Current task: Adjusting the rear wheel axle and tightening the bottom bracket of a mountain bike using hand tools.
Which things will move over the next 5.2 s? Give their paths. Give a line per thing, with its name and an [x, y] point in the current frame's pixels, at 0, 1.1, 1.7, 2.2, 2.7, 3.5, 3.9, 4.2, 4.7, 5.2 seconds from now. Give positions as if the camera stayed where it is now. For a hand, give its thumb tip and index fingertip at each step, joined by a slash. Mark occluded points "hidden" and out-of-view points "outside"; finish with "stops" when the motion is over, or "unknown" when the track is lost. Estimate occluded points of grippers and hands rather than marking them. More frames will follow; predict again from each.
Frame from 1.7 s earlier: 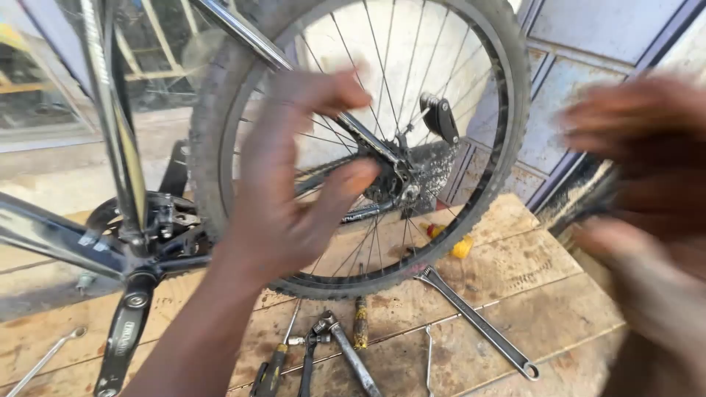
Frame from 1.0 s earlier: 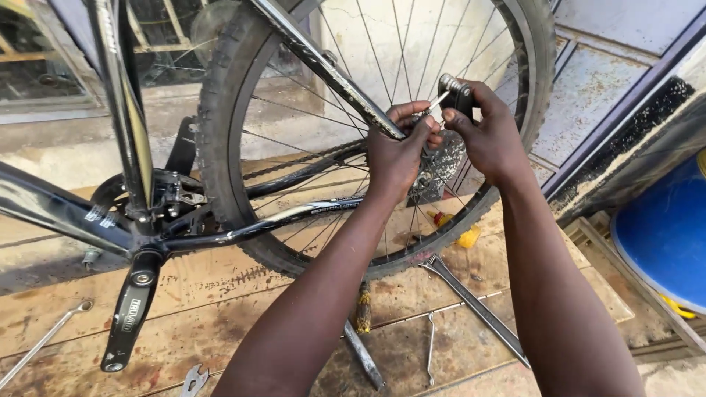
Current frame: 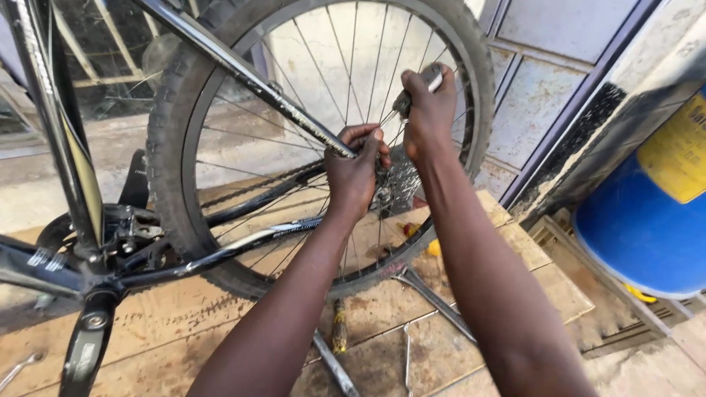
black folding hex multi-tool: [419, 90] [422, 94] [391, 91] [404, 109] [403, 106] [363, 91] [392, 108] [407, 125] [382, 80] [405, 113]
left hand: [381, 132]/[381, 127] [381, 136]/[377, 129] [376, 137]/[374, 126] stops
right hand: [405, 73]/[420, 73] [451, 44]/[414, 55] [402, 54]/[384, 39] [403, 70]/[417, 74] [401, 63]/[402, 82] [368, 85]/[366, 74] [412, 92]/[403, 80] [409, 138]/[418, 110] [373, 77]/[369, 58] [404, 104]/[412, 93]

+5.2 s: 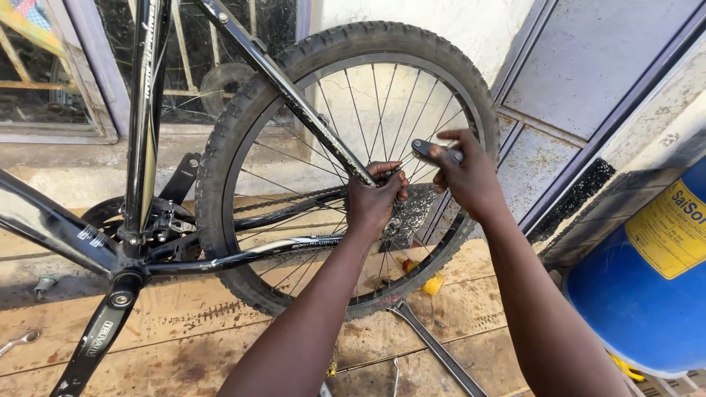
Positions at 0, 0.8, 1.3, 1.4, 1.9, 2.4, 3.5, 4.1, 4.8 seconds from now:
black folding hex multi-tool: [437, 153] [432, 152] [430, 143] [432, 143] [435, 141] [433, 145] [429, 138] [432, 140] [433, 133]
right hand: [435, 146]/[441, 139] [441, 159]/[439, 139] [445, 109]/[436, 130] [457, 112]/[440, 117] [430, 128]/[432, 121] [437, 136]/[429, 122] [432, 130]/[428, 121] [442, 115]/[438, 115] [425, 109]/[419, 128]

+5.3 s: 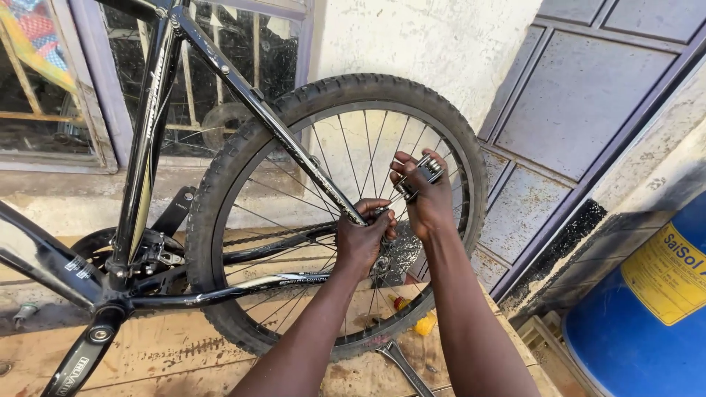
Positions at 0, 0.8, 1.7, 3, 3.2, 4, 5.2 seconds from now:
black folding hex multi-tool: [418, 178] [419, 180] [419, 175] [432, 210] [429, 211] [401, 187] [424, 198]
left hand: [392, 213]/[388, 203] [389, 215]/[387, 206] [385, 206]/[384, 198] stops
right hand: [409, 166]/[426, 154] [405, 176]/[410, 168] [420, 158]/[424, 161] [453, 189]/[437, 193] [448, 189]/[435, 194] [393, 193]/[392, 174] [423, 188]/[428, 176]

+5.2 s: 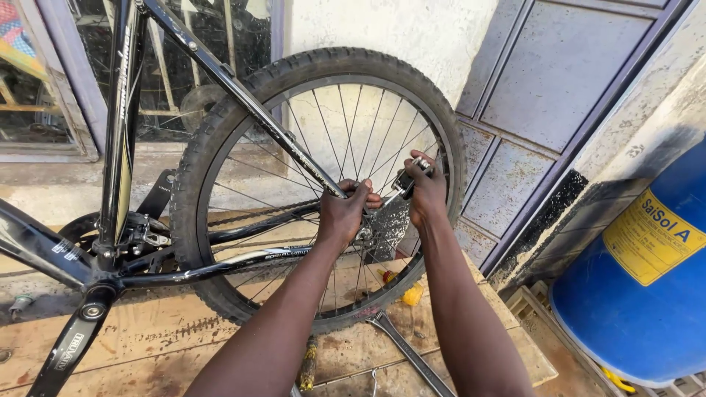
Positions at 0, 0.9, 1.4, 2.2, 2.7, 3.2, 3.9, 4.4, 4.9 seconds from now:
right hand: [409, 165]/[413, 154] [427, 165]/[417, 149] [406, 158]/[409, 172] [424, 175]/[414, 163] [418, 168]/[416, 159] [413, 173]/[417, 156] [408, 165]/[410, 159] [412, 173]/[411, 164] [411, 173]/[418, 163]

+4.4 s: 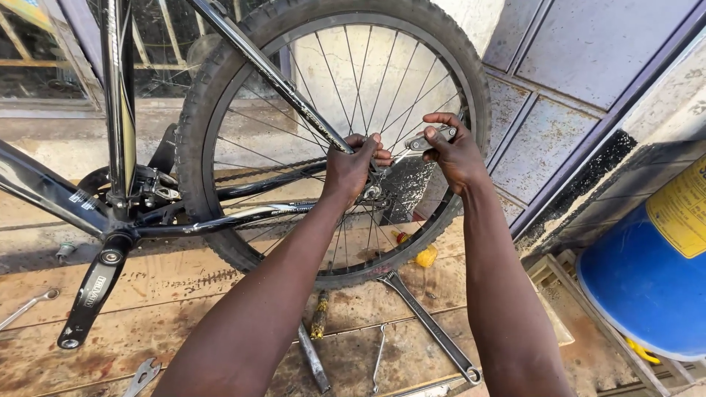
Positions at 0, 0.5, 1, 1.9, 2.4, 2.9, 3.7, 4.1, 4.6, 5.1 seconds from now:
right hand: [428, 127]/[429, 117] [427, 127]/[435, 116] [424, 125]/[431, 133] [422, 123]/[428, 133] [419, 126]/[428, 129] [421, 123]/[430, 129] [422, 123]/[430, 129] [421, 117]/[432, 121] [416, 121]/[423, 117] [421, 125]/[432, 129]

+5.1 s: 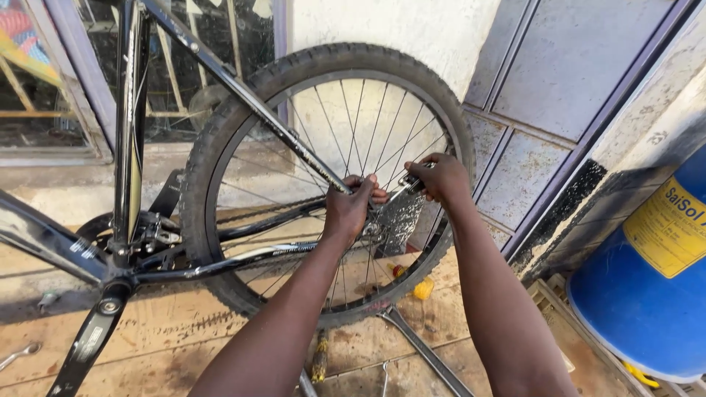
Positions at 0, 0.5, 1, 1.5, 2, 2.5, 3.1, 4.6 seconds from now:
black folding hex multi-tool: [415, 179] [412, 182] [412, 183] [412, 185] [420, 194] [395, 157] [416, 175] [415, 189]
right hand: [409, 166]/[419, 169] [408, 169]/[419, 172] [409, 171]/[419, 176] [408, 170]/[415, 179] [423, 195]/[430, 203] [387, 162]/[385, 149] [432, 154]/[418, 146] [421, 176]/[415, 189]

